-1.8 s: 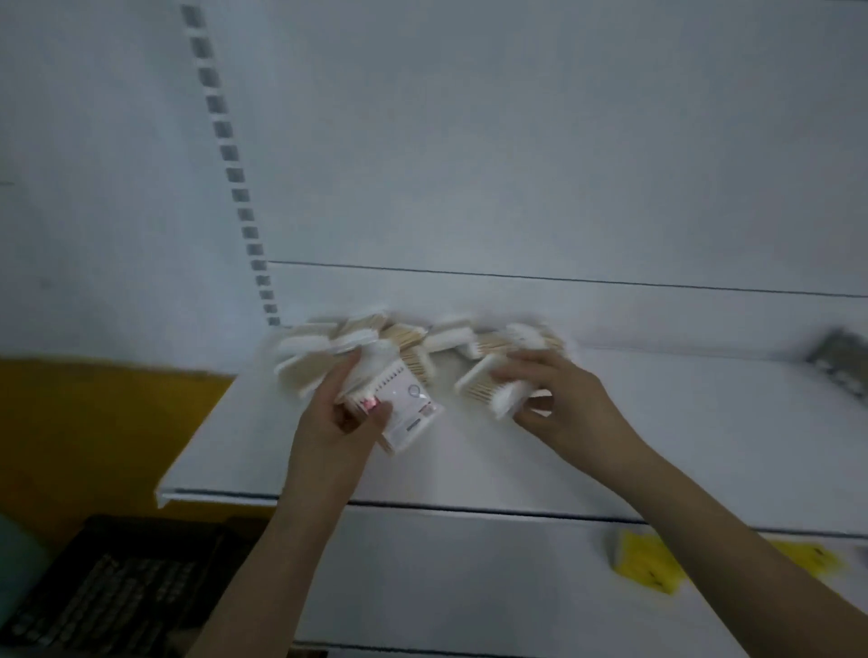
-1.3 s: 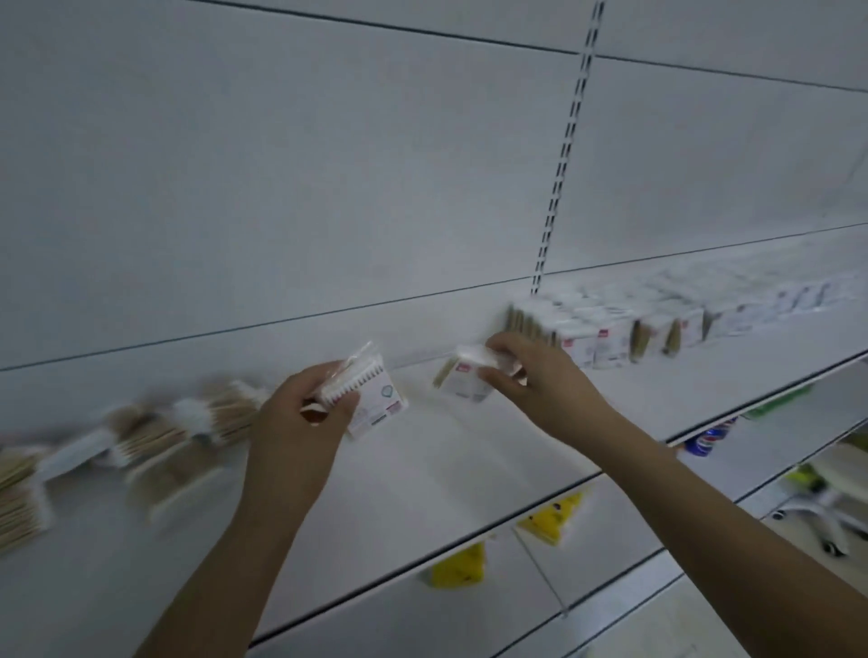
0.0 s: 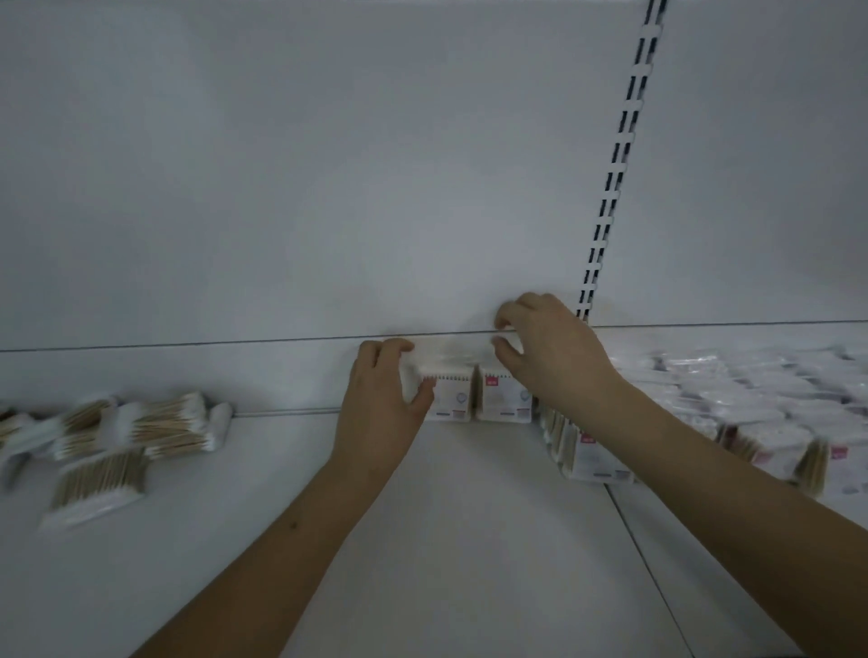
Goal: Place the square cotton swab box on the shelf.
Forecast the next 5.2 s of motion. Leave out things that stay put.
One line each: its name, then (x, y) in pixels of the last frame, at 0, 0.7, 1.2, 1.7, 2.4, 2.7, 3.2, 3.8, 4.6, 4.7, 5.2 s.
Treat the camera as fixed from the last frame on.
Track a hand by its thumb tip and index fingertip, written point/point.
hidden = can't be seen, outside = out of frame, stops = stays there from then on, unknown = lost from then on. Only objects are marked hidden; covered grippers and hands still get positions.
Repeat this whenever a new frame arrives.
cotton swab pack: (98, 486) (98, 486) (102, 471) (73, 467) (395, 401) (441, 400) stops
cotton swab pack: (163, 418) (163, 418) (156, 411) (214, 401) (484, 391) (504, 403) stops
cotton swab pack: (87, 441) (87, 441) (87, 441) (87, 441) (87, 441) (87, 441) (87, 441) (87, 441) (108, 455) (112, 460) (77, 463)
cotton swab pack: (190, 438) (190, 438) (190, 438) (190, 438) (190, 438) (190, 438) (190, 438) (190, 438) (181, 423) (176, 418) (186, 425)
left hand: (429, 380)/(413, 346) (141, 488)/(68, 458) (104, 480)/(99, 451) (45, 493)/(29, 473) (369, 392)/(379, 368) (423, 392)/(421, 368) (407, 413)/(388, 373) (161, 513)/(159, 479) (115, 488)/(105, 464) (120, 489)/(106, 461) (91, 448)/(67, 464)
right hand: (497, 333)/(500, 322) (162, 413)/(137, 359) (160, 426)/(162, 403) (215, 408)/(213, 355) (497, 384)/(489, 363) (514, 384)/(513, 360) (490, 365)/(499, 326) (163, 383)/(175, 341) (168, 425)/(184, 424) (163, 415)/(182, 421) (201, 430)/(196, 407)

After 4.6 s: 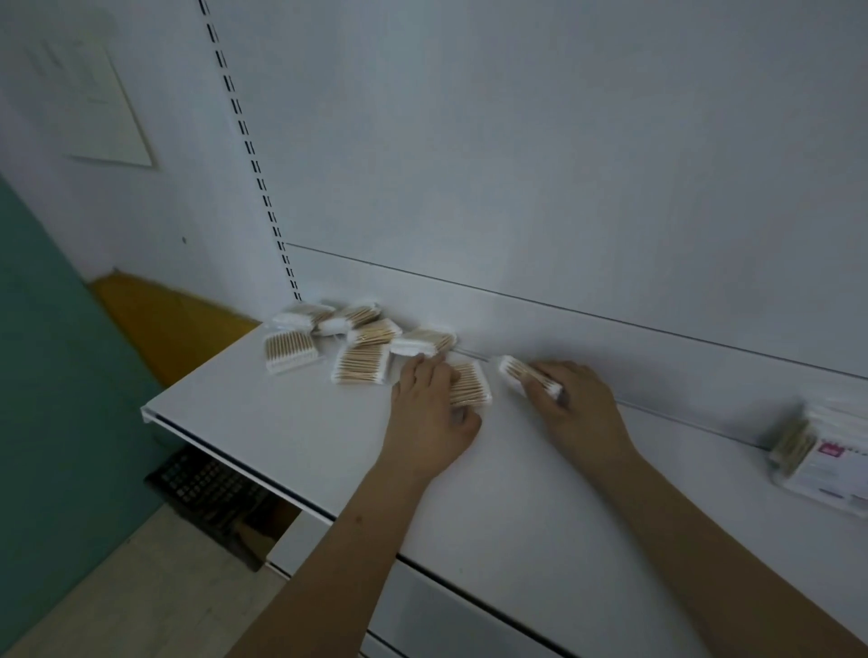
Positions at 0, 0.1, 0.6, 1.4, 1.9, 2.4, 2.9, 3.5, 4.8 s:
cotton swab pack: (467, 384) (470, 389) (466, 388) (855, 491) (821, 482) (839, 487) (848, 488) stops
cotton swab pack: (530, 379) (535, 375) (544, 384) outside outside outside outside hidden hidden
cotton swab pack: (361, 364) (361, 364) (361, 364) (361, 364) (361, 364) (361, 364) (361, 364) (377, 366) (386, 357)
cotton swab pack: (423, 343) (423, 343) (423, 343) (423, 343) (423, 343) (423, 343) (423, 343) (414, 350) (465, 347)
left hand: (467, 413)/(453, 387) (470, 415)/(456, 386) (467, 376)/(444, 381) (860, 483)/(863, 449) (800, 492)/(782, 455) (824, 500)/(800, 459) (534, 418)/(530, 384) (382, 383)/(342, 345) (369, 361)/(355, 363)
right hand: (523, 377)/(522, 377) (529, 369)/(526, 376) (550, 392)/(547, 369) outside outside outside (599, 296)/(605, 267) (396, 375)/(423, 329) (481, 346)/(484, 332)

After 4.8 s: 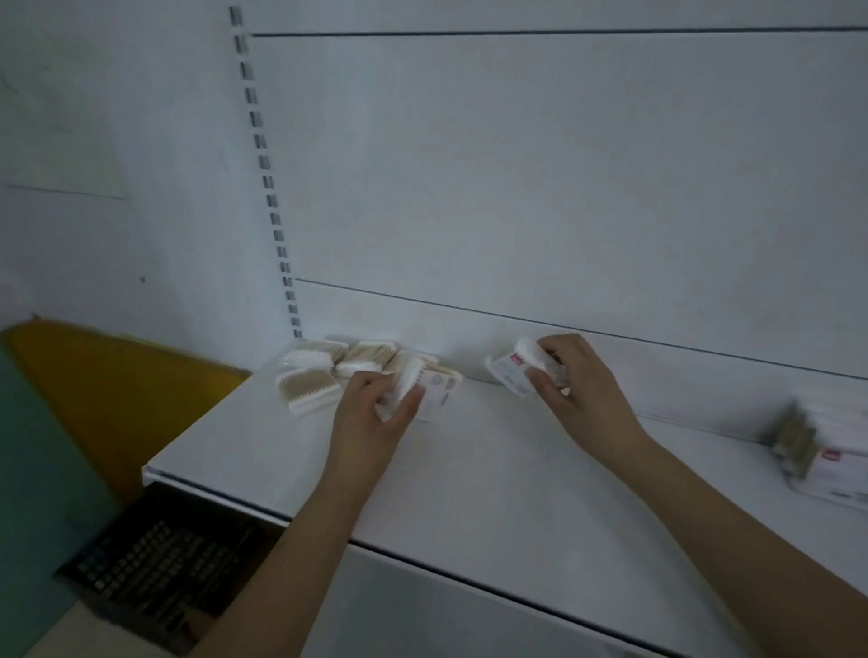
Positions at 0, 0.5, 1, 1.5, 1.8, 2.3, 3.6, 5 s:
cotton swab pack: (425, 388) (758, 434) outside outside stops
cotton swab pack: (523, 369) (848, 459) outside stops
cotton swab pack: (311, 389) (311, 389) (311, 389) (311, 389) (311, 389) (311, 389) (285, 367) (771, 417)
cotton swab pack: (313, 355) (313, 355) (313, 355) (313, 355) (313, 355) (313, 355) (355, 330) outside
left hand: (419, 391)/(405, 395) (704, 429)/(699, 425) (855, 482)/(857, 439) (863, 479)/(803, 406) (680, 445)/(640, 391) (355, 424)/(342, 398) (269, 353)/(287, 385) (754, 416)/(743, 395)
right hand: (532, 368)/(532, 355) (857, 456)/(857, 431) outside outside (695, 272)/(685, 239) (367, 330)/(370, 303) (377, 302)/(373, 326) outside

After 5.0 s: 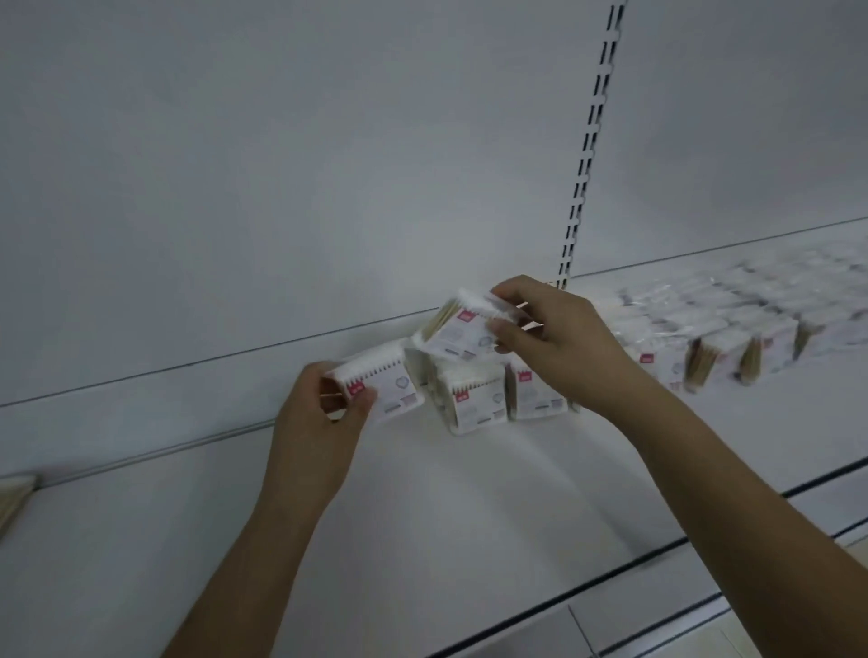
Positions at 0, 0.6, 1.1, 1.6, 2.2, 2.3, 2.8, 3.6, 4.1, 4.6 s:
cotton swab pack: (380, 384) (391, 408) (477, 414) (480, 406) (490, 406) (490, 406) hidden hidden hidden hidden
cotton swab pack: (464, 327) (438, 324) (550, 368) (543, 394) (548, 392) (548, 392) hidden hidden hidden hidden
cotton swab pack: outside outside outside outside outside outside outside outside (50, 447) (535, 417)
cotton swab pack: (12, 499) (12, 499) (12, 499) (12, 499) (12, 499) (12, 499) (12, 499) outside (211, 367) (666, 335)
left hand: (367, 390)/(351, 374) (374, 405)/(357, 393) (468, 415)/(454, 401) (481, 425)/(456, 403) (489, 436)/(446, 403) (470, 439)/(428, 402) (178, 491)/(158, 462) outside (33, 463)/outside (531, 421)/(536, 392)
right hand: (494, 318)/(489, 312) (458, 298)/(444, 285) (588, 355)/(572, 344) (548, 391)/(547, 359) (551, 380)/(551, 339) (538, 351)/(538, 312) (90, 310)/(102, 262) outside (181, 381)/(190, 363) (690, 325)/(685, 302)

